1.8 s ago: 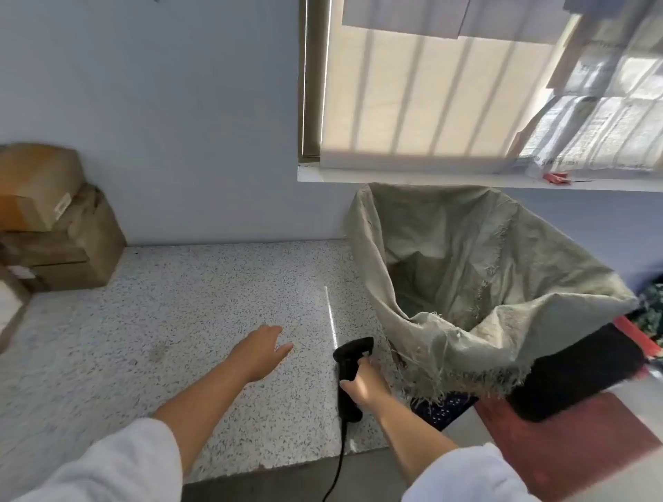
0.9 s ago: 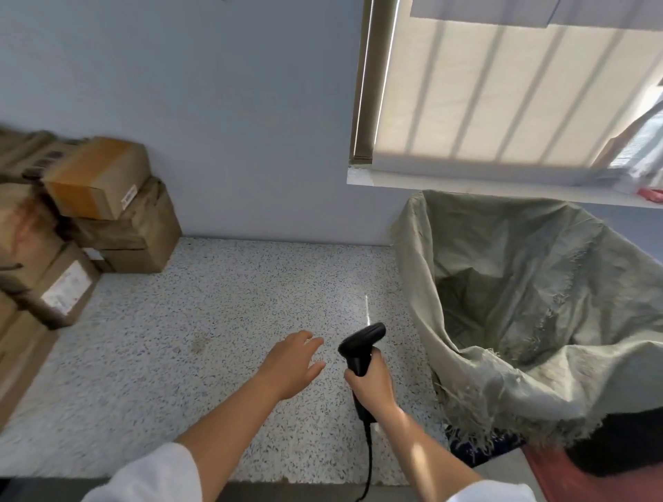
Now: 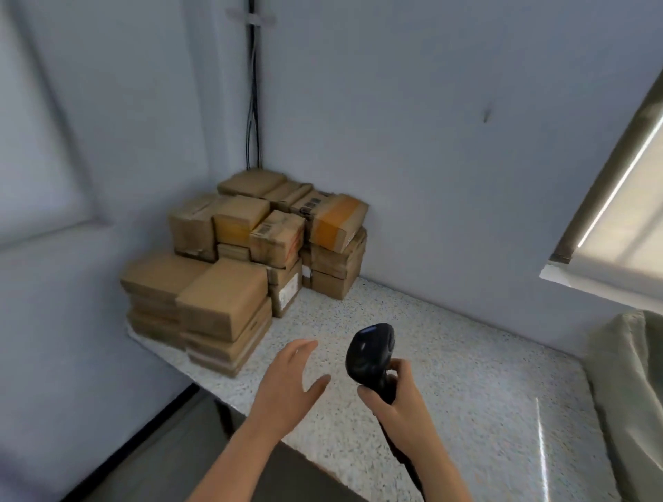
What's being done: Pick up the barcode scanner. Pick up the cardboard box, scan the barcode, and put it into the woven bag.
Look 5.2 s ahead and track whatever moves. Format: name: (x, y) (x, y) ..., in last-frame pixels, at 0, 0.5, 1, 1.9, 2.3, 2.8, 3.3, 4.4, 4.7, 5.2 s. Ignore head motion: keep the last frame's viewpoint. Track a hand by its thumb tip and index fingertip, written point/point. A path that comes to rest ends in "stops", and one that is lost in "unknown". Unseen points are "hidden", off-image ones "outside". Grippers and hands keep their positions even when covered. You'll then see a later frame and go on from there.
black corded barcode scanner: (376, 373) (267, 348) (285, 299) (273, 293) (321, 335) (376, 373) (382, 371) (373, 358) (372, 362) (370, 366)
plain cardboard box with white shipping label: (223, 296) (223, 296) (227, 290) (246, 296) (299, 333) (344, 360) (342, 348) (336, 353) stops
left hand: (331, 369)/(319, 330) (232, 350)/(199, 312) (243, 305)/(198, 284) (246, 314)/(223, 286) (288, 368)/(277, 321) (346, 395)/(325, 351) (337, 349)/(323, 336) (332, 362)/(321, 319) (341, 356)/(315, 342) (323, 355)/(317, 335)
right hand: (357, 387)/(374, 371) (248, 363)/(263, 346) (270, 312)/(281, 297) (258, 303)/(271, 289) (304, 341)/(319, 330) (359, 378)/(374, 367) (368, 375)/(376, 366) (361, 356)/(367, 351) (365, 363)/(365, 354) (354, 375)/(362, 372)

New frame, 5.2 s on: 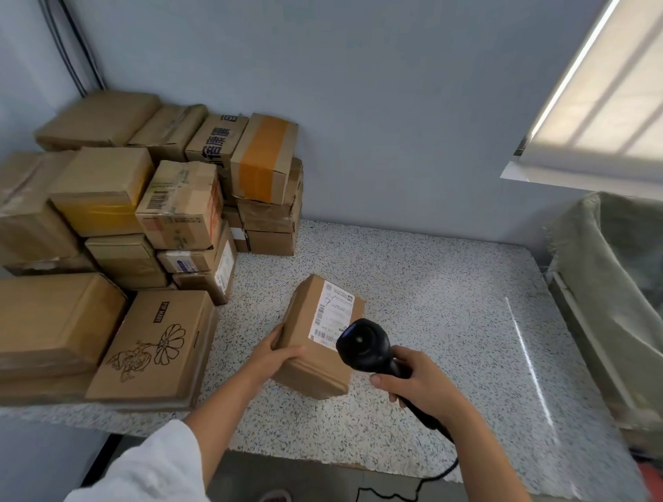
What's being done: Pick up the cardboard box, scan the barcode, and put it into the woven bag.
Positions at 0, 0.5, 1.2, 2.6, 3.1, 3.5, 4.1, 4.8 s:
black corded barcode scanner: (381, 360) (373, 357) (378, 345) outside outside outside outside outside
plain cardboard box with white shipping label: (319, 335) (318, 343) (318, 339) outside outside outside outside outside
left hand: (306, 349)/(286, 321) (302, 350)/(293, 318) (306, 342)/(291, 316) outside/(632, 354) outside outside outside outside/(661, 289)
right hand: (367, 380)/(372, 369) (362, 377)/(369, 371) (363, 365)/(370, 352) outside outside outside outside outside

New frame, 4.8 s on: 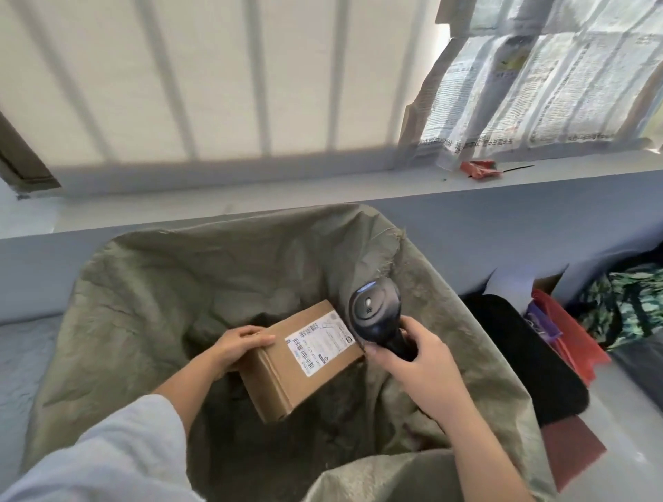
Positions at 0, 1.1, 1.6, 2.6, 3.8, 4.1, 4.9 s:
black corded barcode scanner: (382, 323) (369, 303) (363, 309) outside hidden hidden hidden
plain cardboard box with white shipping label: (299, 358) (291, 369) (284, 360) outside hidden hidden hidden
left hand: (283, 338)/(275, 333) (283, 403)/(265, 379) (275, 383)/(267, 351) outside unknown
right hand: (365, 345)/(372, 318) (349, 326)/(361, 316) (347, 333)/(355, 319) outside unknown

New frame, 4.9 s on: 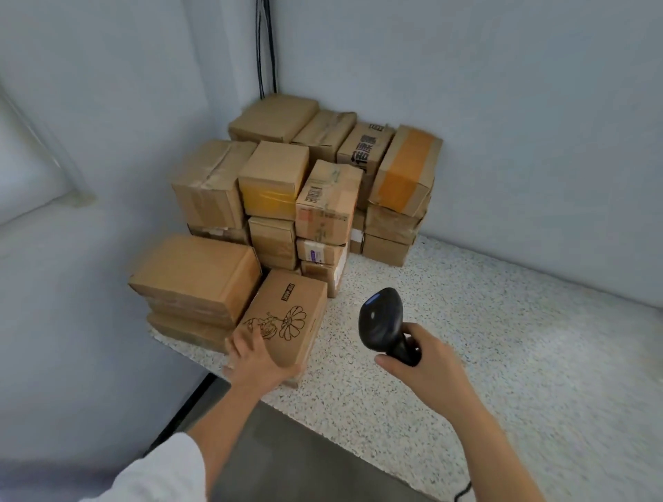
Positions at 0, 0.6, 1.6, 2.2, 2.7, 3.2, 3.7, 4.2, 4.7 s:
black corded barcode scanner: (387, 329) (416, 352) (520, 384) (517, 392) (508, 386) (515, 395) (509, 405) (480, 403) (471, 400)
cardboard box with flower drawing: (281, 323) (328, 349) (383, 343) (403, 364) (380, 351) (381, 348) (376, 347) (358, 333) (361, 336)
left hand: (306, 366)/(251, 319) (345, 403)/(303, 345) (396, 365)/(365, 323) (409, 387)/(378, 339) (377, 368)/(347, 334) (415, 405)/(367, 335) (393, 382)/(352, 336) (343, 350)/(336, 322) (340, 347)/(336, 322)
right hand: (374, 355)/(385, 328) (401, 376)/(414, 355) (506, 407)/(515, 387) (502, 417)/(512, 398) (492, 410)/(500, 391) (499, 420)/(506, 400) (494, 430)/(500, 416) (468, 426)/(471, 416) (459, 418)/(459, 411)

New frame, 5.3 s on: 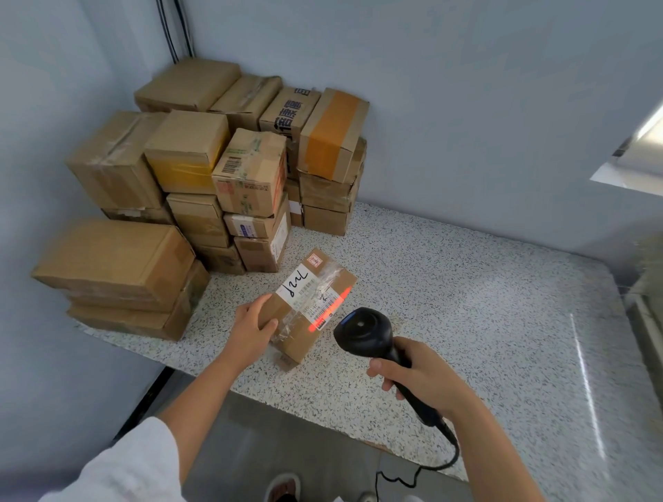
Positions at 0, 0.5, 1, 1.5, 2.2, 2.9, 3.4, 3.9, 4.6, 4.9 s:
black corded barcode scanner: (381, 350) (384, 350) (425, 380) outside outside outside outside outside outside outside
cardboard box with flower drawing: (306, 305) (304, 303) (337, 308) (534, 359) outside outside outside outside outside outside
left hand: (275, 318)/(273, 289) (324, 368)/(281, 298) (336, 364)/(310, 305) (515, 441)/(507, 353) outside outside outside outside outside outside
right hand: (367, 364)/(371, 360) (368, 367)/(374, 362) (404, 393)/(414, 385) outside outside outside outside outside outside outside

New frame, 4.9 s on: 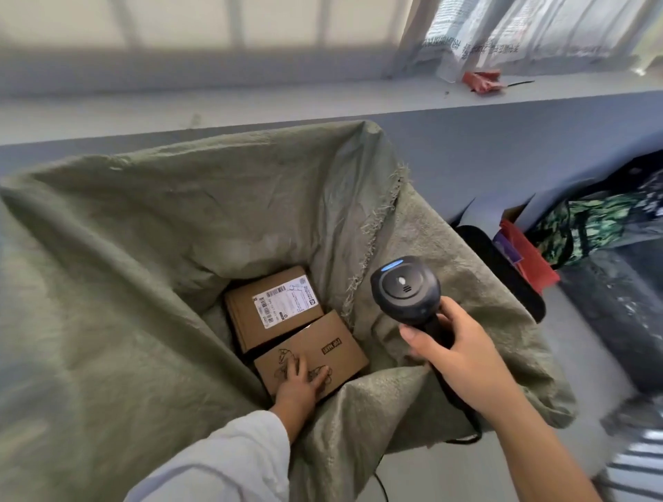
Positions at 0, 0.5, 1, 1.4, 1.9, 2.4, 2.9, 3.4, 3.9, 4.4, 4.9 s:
black corded barcode scanner: (416, 306) (412, 320) outside outside hidden hidden hidden hidden hidden hidden hidden
cardboard box with flower drawing: (312, 359) (298, 378) (298, 378) (298, 378) hidden hidden hidden hidden hidden hidden hidden
left hand: (321, 390)/(328, 362) (261, 409)/(271, 387) outside outside unknown
right hand: (397, 330)/(403, 308) (393, 348)/(402, 335) outside outside unknown

